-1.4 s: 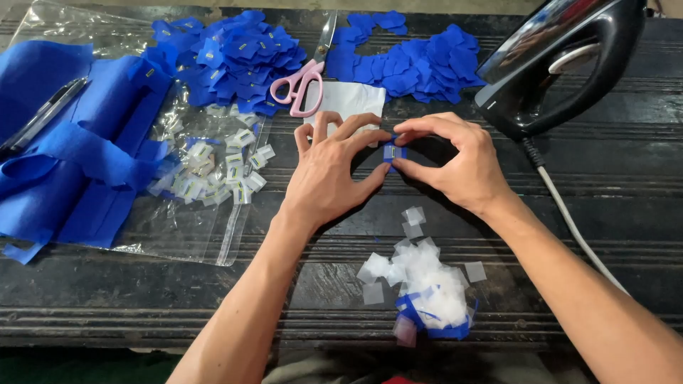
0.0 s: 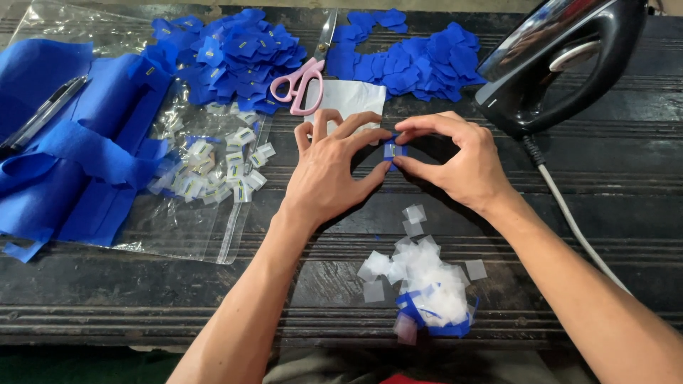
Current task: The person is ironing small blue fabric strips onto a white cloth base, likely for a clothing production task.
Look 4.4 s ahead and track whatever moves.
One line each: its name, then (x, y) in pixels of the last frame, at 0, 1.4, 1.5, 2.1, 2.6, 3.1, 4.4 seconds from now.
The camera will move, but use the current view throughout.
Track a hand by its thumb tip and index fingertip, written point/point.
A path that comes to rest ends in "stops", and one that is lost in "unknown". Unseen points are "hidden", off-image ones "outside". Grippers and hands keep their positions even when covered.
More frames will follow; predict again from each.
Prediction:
white pressing cloth: (350, 103) (351, 109) (351, 110) (384, 130) (392, 147) (392, 156) (392, 157)
left hand: (385, 168)/(387, 142) (352, 150)/(356, 100) (351, 144)/(354, 108) (396, 153)/(385, 136) (359, 140)/(355, 133) (362, 142)/(358, 134) (392, 168)/(377, 137)
right hand: (394, 161)/(395, 129) (399, 156)/(403, 127) (401, 150)/(402, 126) (425, 117)/(399, 113) (436, 127)/(414, 122) (410, 166)/(415, 143) (572, 88)/(605, 100)

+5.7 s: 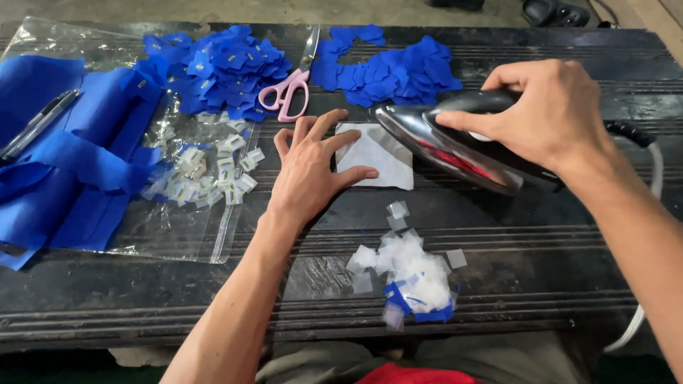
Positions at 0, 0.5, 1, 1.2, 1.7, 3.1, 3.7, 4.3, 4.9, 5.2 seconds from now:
black and chrome clothes iron: (470, 141) (456, 157) (457, 158) (458, 155) (455, 158) (459, 154) (466, 141) (526, 59) (530, 70) (531, 66)
left hand: (376, 174)/(359, 139) (376, 174)/(359, 138) (375, 174)/(359, 138) (376, 173)/(359, 137) (375, 173)/(359, 138) (376, 172)/(361, 135) (379, 172)/(360, 136) (378, 172)/(359, 137) (378, 166)/(365, 146) (393, 190)/(375, 148)
right hand: (442, 116)/(488, 107) (435, 144)/(472, 124) (437, 150)/(476, 133) (438, 146)/(474, 125) (437, 151)/(471, 126) (436, 145)/(473, 122) (452, 122)/(487, 116) (564, 27)/(569, 50) (566, 60)/(561, 89) (546, 104)/(574, 111)

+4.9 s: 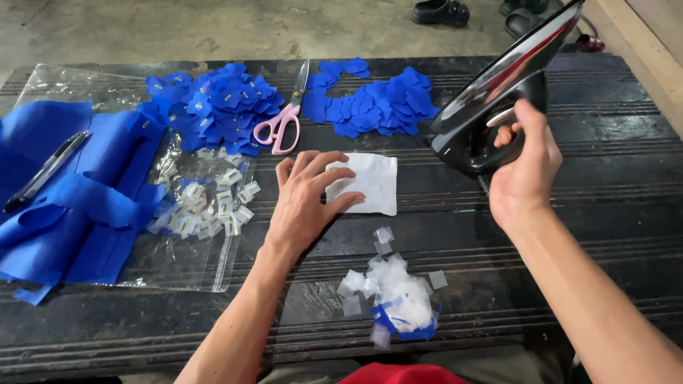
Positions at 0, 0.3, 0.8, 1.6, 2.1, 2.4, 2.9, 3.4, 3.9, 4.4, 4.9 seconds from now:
white pressing cloth: (363, 183) (364, 182) (360, 174) (336, 152) (325, 158) (329, 162) (327, 155) (322, 154) (315, 152) stops
left hand: (363, 198)/(351, 180) (378, 220)/(361, 182) (359, 192)/(356, 190) (337, 165)/(334, 166) (335, 163)/(317, 156) (337, 164)/(320, 155) (340, 168)/(319, 151) (330, 172)/(315, 162) (341, 172)/(325, 153) (359, 200)/(355, 179) (358, 202)/(355, 179)
right hand: (524, 105)/(522, 128) (503, 151)/(524, 158) (401, 195)/(398, 187) (382, 202)/(376, 188) (383, 205)/(375, 191) (384, 205)/(380, 196) (384, 205)/(379, 197) (385, 206)/(378, 197) (382, 207)/(377, 196) (377, 204)/(376, 195) (368, 193)/(367, 180)

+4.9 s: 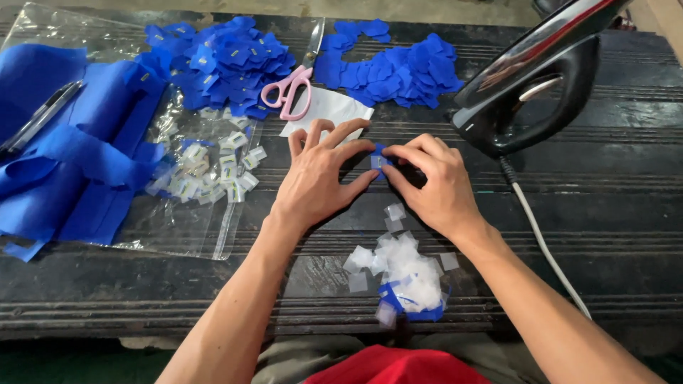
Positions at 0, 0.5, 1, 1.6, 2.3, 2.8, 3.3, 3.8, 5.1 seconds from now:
small translucent label film: (379, 162) (380, 162) (379, 162) (378, 162) (379, 165) (398, 170) (394, 197) (386, 240) hidden
left hand: (371, 176)/(370, 151) (373, 177)/(371, 154) (373, 176)/(371, 154) (372, 176)/(371, 153) (374, 177)/(372, 153) (373, 176)/(372, 155) (372, 176)/(370, 154) (371, 176)/(371, 154) (372, 157)/(366, 111)
right hand: (383, 167)/(384, 153) (381, 168)/(383, 151) (381, 167)/(383, 150) (382, 168)/(385, 152) (385, 164)/(384, 152) (406, 172)/(409, 167) (399, 200)/(397, 199) (393, 240)/(390, 241) (373, 145)/(380, 121)

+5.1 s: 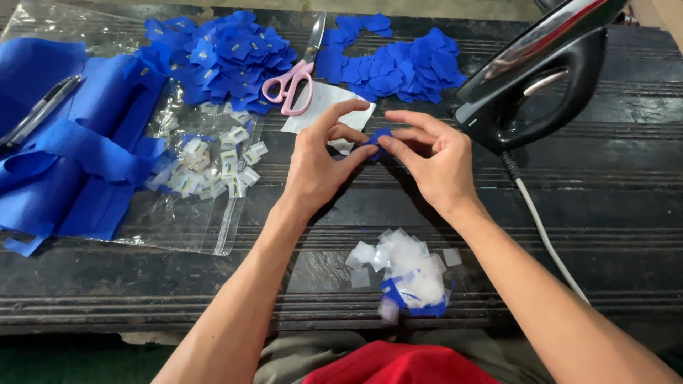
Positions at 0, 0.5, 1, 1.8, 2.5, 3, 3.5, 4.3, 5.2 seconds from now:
small blue fabric piece: hidden hidden hidden hidden hidden hidden hidden (388, 86) (378, 123)
left hand: (375, 151)/(369, 104) (373, 156)/(369, 114) (368, 146)/(362, 111) (373, 151)/(370, 125) (366, 139)/(362, 131) (224, 67)/(216, 61) (306, 92)/(307, 78) (356, 138)/(353, 129) (351, 137)/(354, 128)
right hand: (376, 139)/(382, 114) (380, 147)/(382, 132) (382, 138)/(380, 121) (377, 148)/(376, 121) (387, 142)/(383, 118) (393, 137)/(386, 119) (395, 139)/(385, 122) (368, 107)/(369, 85) (381, 150)/(379, 140)

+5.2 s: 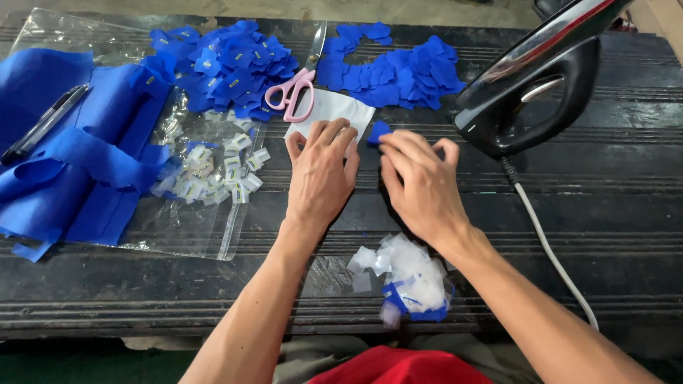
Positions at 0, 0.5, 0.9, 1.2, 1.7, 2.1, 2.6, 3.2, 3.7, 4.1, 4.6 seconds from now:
small blue fabric piece: (379, 132) (379, 154) stops
small translucent label film: (261, 156) (261, 156) (261, 156) (261, 156) hidden hidden hidden (395, 162) (398, 166) (387, 157) (383, 159)
left hand: (352, 145)/(355, 137) (350, 145)/(354, 137) (351, 147)/(356, 139) (351, 148)/(354, 137) (293, 149)/(294, 137) (271, 160)/(259, 154) (284, 148)/(275, 146) (405, 165)/(398, 157) (410, 171)/(404, 164) (381, 151)/(383, 141) (375, 160)/(381, 150)
right hand: (382, 158)/(379, 148) (385, 161)/(386, 152) (379, 169)/(380, 160) (380, 168)/(380, 162) (391, 160)/(385, 148) (391, 159)/(386, 146) (391, 159)/(387, 146) (390, 165)/(392, 134) (402, 167)/(398, 141) (392, 157)/(395, 146) (387, 161)/(390, 155)

